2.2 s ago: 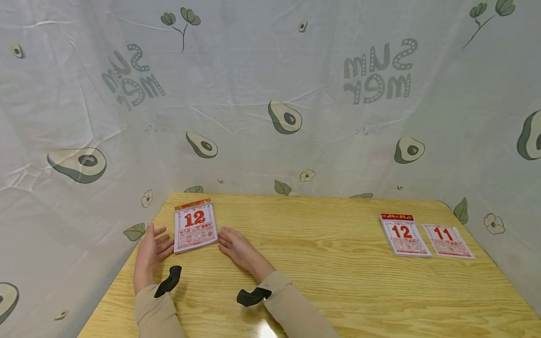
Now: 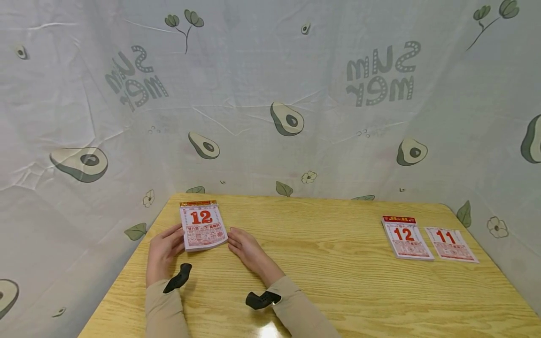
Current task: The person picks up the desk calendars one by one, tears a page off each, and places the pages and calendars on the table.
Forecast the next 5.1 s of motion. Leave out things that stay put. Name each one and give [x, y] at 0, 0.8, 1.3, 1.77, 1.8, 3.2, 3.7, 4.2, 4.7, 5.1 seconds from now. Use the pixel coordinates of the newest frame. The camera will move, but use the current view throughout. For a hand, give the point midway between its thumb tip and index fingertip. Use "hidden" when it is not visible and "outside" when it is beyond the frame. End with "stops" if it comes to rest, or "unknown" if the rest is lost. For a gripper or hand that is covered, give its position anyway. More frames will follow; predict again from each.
tear-off calendar with gold and red header: [203, 225] [203, 223] [202, 217] [207, 211] [207, 211] [248, 210] [263, 212] [274, 217] [279, 220] [281, 221]
thin calendar page with red 12: [203, 226] [203, 224] [202, 218] [207, 213] [207, 212] [248, 212] [264, 214] [274, 218] [279, 222] [281, 223]
left hand: [188, 226] [188, 222] [187, 216] [190, 211] [191, 211] [233, 207] [247, 209] [254, 210] [261, 210] [264, 211]
right hand: [237, 229] [239, 229] [238, 226] [241, 221] [241, 221] [274, 220] [290, 220] [301, 223] [306, 227] [308, 227]

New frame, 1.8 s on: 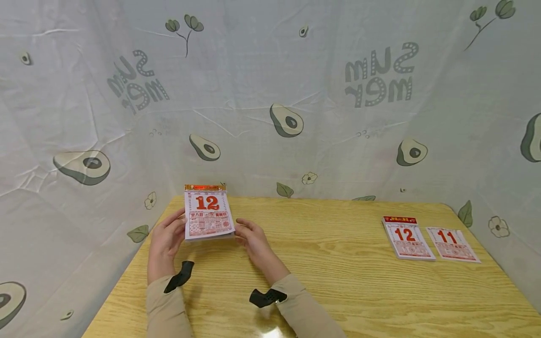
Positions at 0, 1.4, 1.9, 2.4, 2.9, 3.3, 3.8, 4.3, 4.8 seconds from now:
tear-off calendar with gold and red header: [208, 212] [249, 212] [264, 213] [275, 218] [279, 221] [281, 222] [282, 221] [284, 221] [287, 222]
thin calendar page with red 12: [208, 214] [249, 213] [264, 215] [275, 220] [279, 223] [281, 224] [282, 221] [284, 222] [287, 223]
left hand: [192, 212] [234, 208] [247, 211] [255, 211] [261, 211] [265, 212] [265, 211] [267, 211] [272, 212]
right hand: [242, 223] [274, 221] [290, 221] [301, 224] [307, 228] [309, 228] [309, 225] [311, 222] [299, 231]

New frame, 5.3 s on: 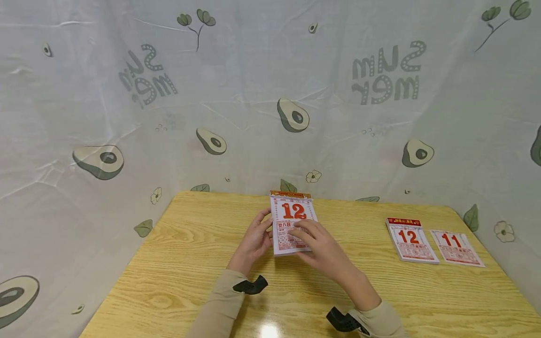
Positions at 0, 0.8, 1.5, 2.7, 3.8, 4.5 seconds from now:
tear-off calendar with gold and red header: [293, 223] [295, 225] [299, 229] [301, 226] [302, 232] [304, 233]
thin calendar page with red 12: [293, 223] [295, 219] [294, 211] [299, 183] [306, 184] [311, 182]
left hand: [278, 213] [280, 214] [283, 216] [284, 215] [286, 214] [291, 217]
right hand: [297, 244] [303, 239] [305, 216] [308, 164] [312, 164] [320, 158]

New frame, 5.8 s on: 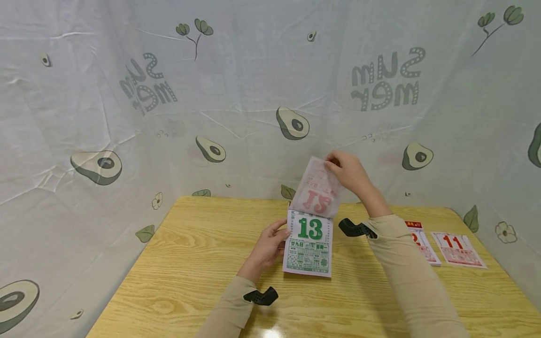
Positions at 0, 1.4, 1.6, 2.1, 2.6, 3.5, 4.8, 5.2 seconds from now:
tear-off calendar with gold and red header: [309, 240] [307, 234] [306, 232] [301, 231] [297, 228] [295, 229] [303, 234] [305, 236]
thin calendar page with red 12: [318, 189] [315, 188] [314, 186] [304, 186] [301, 192] [293, 207] [319, 192] [322, 192]
left hand: [295, 223] [292, 219] [291, 218] [287, 217] [281, 215] [280, 216] [289, 219] [292, 220]
right hand: [330, 163] [337, 169] [335, 167] [321, 171] [316, 187] [309, 209] [333, 181] [337, 180]

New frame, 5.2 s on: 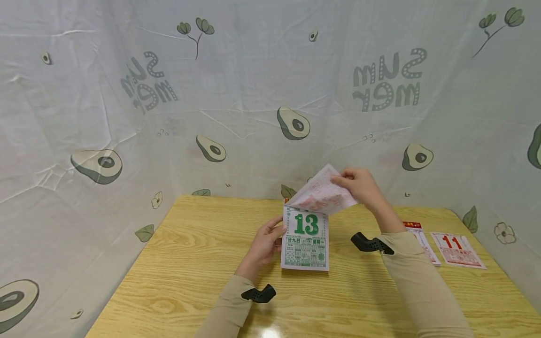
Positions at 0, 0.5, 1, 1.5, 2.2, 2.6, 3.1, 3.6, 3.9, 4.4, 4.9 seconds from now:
tear-off calendar with gold and red header: [305, 237] [305, 234] [305, 233] [298, 227] [299, 228] [298, 228] [298, 227] [298, 226] [292, 222] stops
thin calendar page with red 12: [323, 192] [323, 192] [322, 192] [327, 186] [329, 185] [330, 185] [330, 186] [330, 184] [337, 179] stops
left hand: [292, 220] [291, 219] [289, 218] [281, 215] [282, 215] [282, 215] [282, 215] [281, 214] [275, 213] stops
right hand: [337, 181] [339, 182] [338, 181] [348, 178] [351, 176] [353, 175] [353, 175] [356, 174] [364, 171] stops

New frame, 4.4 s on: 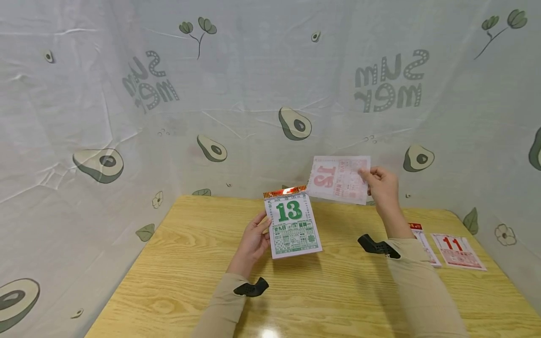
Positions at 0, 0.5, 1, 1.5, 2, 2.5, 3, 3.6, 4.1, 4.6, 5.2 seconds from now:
tear-off calendar with gold and red header: [292, 223] [291, 222] [286, 220] [287, 221] [295, 226] [304, 222] [308, 216] [313, 219] [311, 224] stops
thin calendar page with red 12: [339, 179] [340, 178] [355, 178] [357, 184] [368, 187] [372, 190] [376, 197] [376, 213] [370, 223] [361, 231] [359, 233]
left hand: [276, 213] [275, 213] [269, 212] [272, 213] [279, 216] [286, 211] [292, 207] [297, 208] [296, 211] stops
right hand: [365, 172] [368, 172] [377, 172] [380, 177] [390, 181] [396, 186] [398, 194] [395, 210] [387, 224] [376, 235] [369, 247]

